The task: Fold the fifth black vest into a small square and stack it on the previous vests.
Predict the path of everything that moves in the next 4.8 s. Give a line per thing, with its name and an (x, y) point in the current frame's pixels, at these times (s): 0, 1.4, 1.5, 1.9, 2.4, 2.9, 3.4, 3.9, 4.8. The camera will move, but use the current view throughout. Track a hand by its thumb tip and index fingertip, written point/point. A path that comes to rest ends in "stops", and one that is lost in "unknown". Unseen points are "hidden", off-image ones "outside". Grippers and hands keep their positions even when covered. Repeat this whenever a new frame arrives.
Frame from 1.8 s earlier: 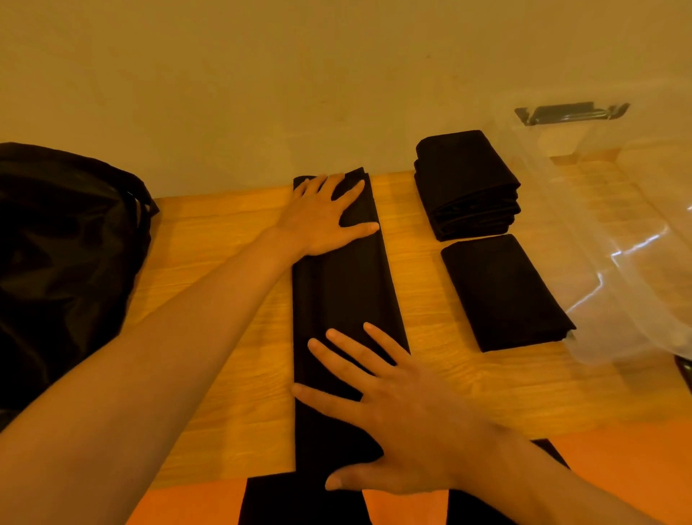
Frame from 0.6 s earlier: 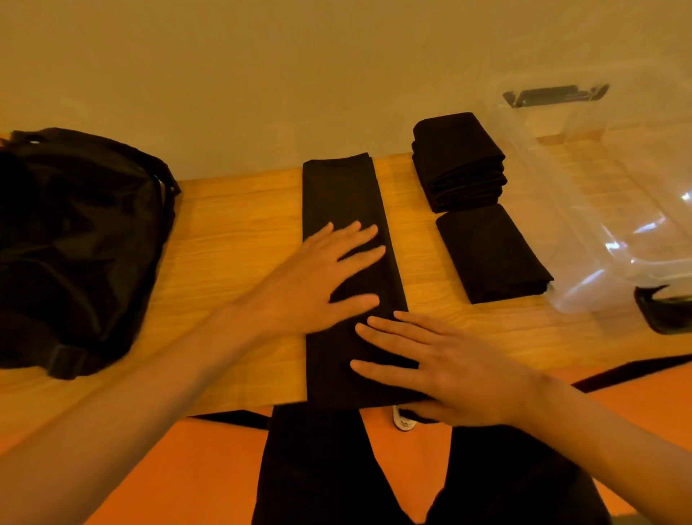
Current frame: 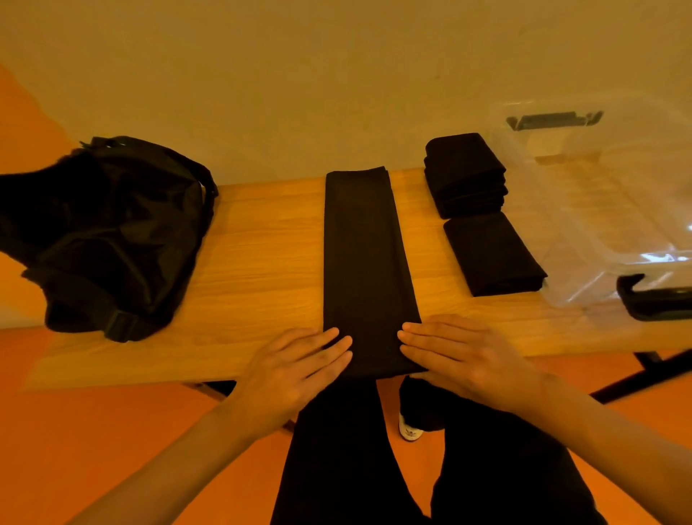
black vest: (368, 271) (368, 252) (368, 251) (363, 246) (362, 246) (362, 245) (364, 244) (364, 244) (374, 262)
left hand: (330, 371)/(350, 352) (336, 250)/(331, 272) (335, 246)/(330, 272) (341, 261)/(327, 258) (361, 301)/(354, 270) (364, 288)/(343, 242) (363, 288)/(344, 242) (366, 289)/(346, 246) (347, 183)/(330, 198)
right hand: (419, 368)/(399, 346) (397, 245)/(400, 262) (397, 243)/(401, 261) (373, 254)/(380, 241) (377, 238)/(380, 228) (388, 268)/(398, 233) (389, 268)/(393, 234) (382, 268)/(390, 234) (367, 180)/(387, 183)

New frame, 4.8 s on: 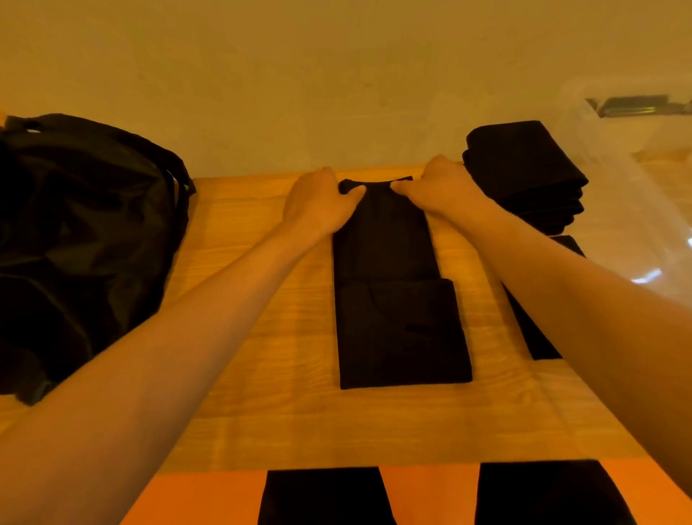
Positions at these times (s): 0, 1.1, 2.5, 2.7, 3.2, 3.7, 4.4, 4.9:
black vest: (394, 287) (395, 294) (397, 308) (389, 318) (391, 304) (394, 308) (395, 317) (392, 316)
left hand: (362, 184)/(339, 202) (347, 228)/(338, 197) (336, 219)/(329, 186) (374, 276)/(363, 224) (340, 313)/(327, 315) (353, 352)/(345, 376) (390, 282)/(366, 227) (388, 265)/(370, 224)
right hand: (388, 181)/(413, 183) (412, 219)/(415, 204) (412, 222)/(422, 184) (385, 266)/(387, 222) (416, 333)/(426, 286) (444, 341)/(455, 306) (392, 256)/(403, 215) (391, 259)/(399, 219)

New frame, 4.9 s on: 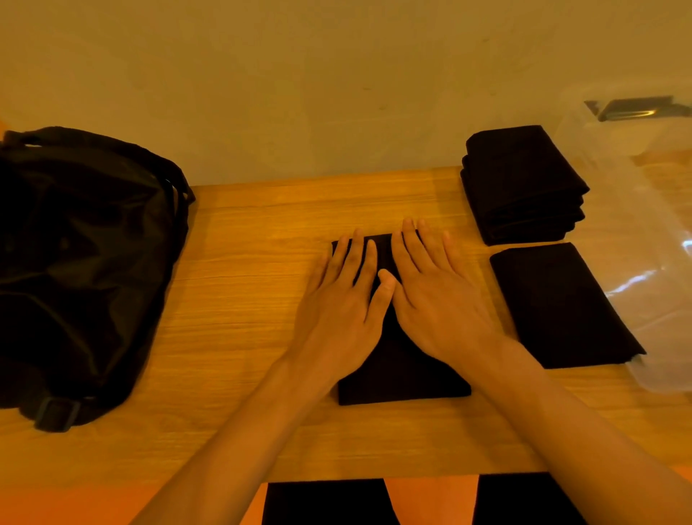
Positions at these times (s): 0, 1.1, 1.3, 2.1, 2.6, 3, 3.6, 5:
black vest: (393, 327) (399, 330) (401, 341) (401, 333) (397, 327) (415, 327) (400, 337) (405, 345)
left hand: (387, 276)/(370, 234) (358, 399)/(355, 379) (362, 413)/(362, 392) (337, 285)/(344, 281) (332, 276)/(332, 271) (404, 307)/(384, 255) (355, 313)/(335, 247) (382, 315)/(365, 305)
right hand: (390, 270)/(398, 227) (459, 397)/(440, 367) (463, 401)/(449, 379) (424, 270)/(426, 242) (424, 267)/(424, 255) (434, 274)/(416, 253) (439, 293)/(439, 239) (413, 307)/(416, 292)

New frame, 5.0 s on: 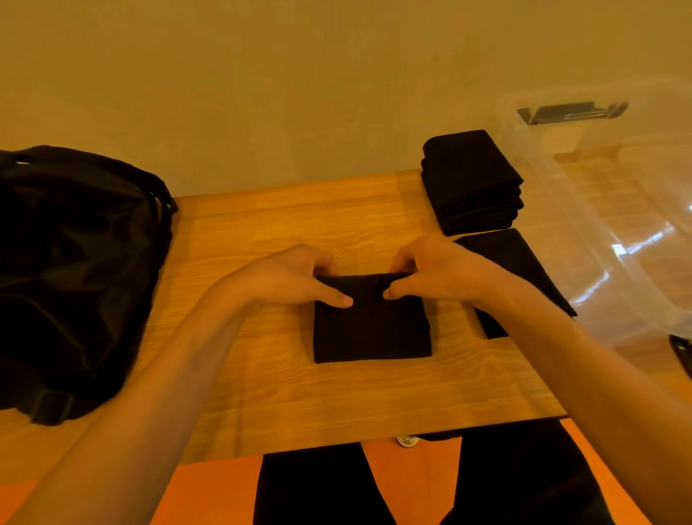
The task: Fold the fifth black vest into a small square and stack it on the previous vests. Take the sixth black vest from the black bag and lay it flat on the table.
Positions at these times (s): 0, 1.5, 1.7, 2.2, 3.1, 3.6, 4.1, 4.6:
black vest: (371, 319) (531, 279) (531, 281) (526, 272) (517, 263) (507, 283) stops
left hand: (353, 299)/(339, 292) (534, 222)/(517, 218) (522, 220)/(509, 223) (509, 271)/(520, 242) (497, 268)/(514, 230) (156, 304)/(163, 241) outside (41, 363)/outside
right hand: (380, 291)/(383, 278) (562, 309)/(580, 316) (569, 308)/(589, 319) (502, 309)/(521, 271) (492, 309)/(520, 266) (270, 266)/(299, 212) outside (39, 281)/(42, 262)

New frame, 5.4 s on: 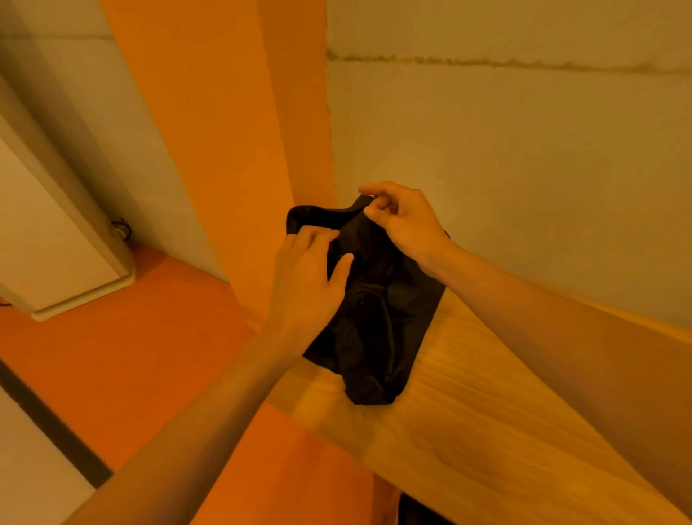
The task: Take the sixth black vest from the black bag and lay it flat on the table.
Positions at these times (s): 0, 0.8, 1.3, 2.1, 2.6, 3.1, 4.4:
black vest: (360, 238) (398, 199) (468, 107) outside outside outside outside
left hand: (351, 252)/(337, 233) (388, 157)/(387, 137) outside/(366, 13) outside outside outside outside
right hand: (369, 208)/(360, 189) (465, 131)/(451, 135) outside outside outside outside outside

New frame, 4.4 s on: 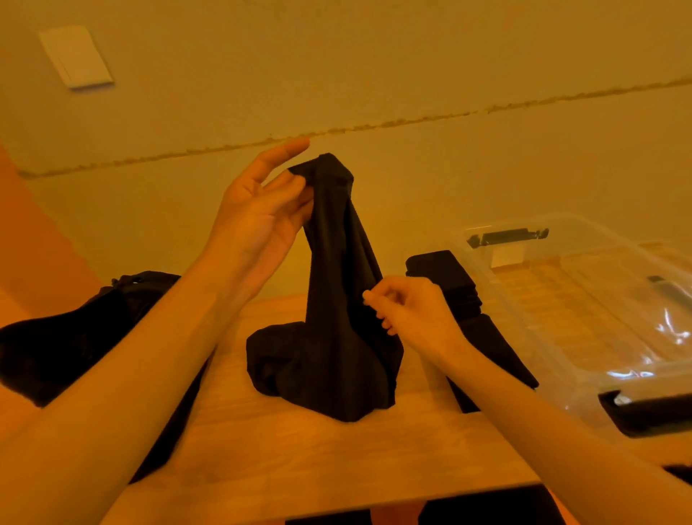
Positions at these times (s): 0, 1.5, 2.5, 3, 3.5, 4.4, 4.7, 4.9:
black vest: (337, 314) (315, 333) (313, 289) (303, 266) (362, 251) (377, 239) (327, 255) (311, 248)
left hand: (306, 181)/(308, 144) (224, 224)/(223, 194) (196, 200)/(174, 131) (138, 116)/(120, 73) (231, 235)/(232, 272) (322, 245)/(312, 259) (208, 161)/(214, 179) (159, 145)/(201, 167)
right hand: (363, 290)/(368, 302) (372, 301)/(379, 305) (387, 250)/(391, 259) (417, 90)/(411, 76) outside outside (406, 9)/(399, 2) (414, 2)/outside

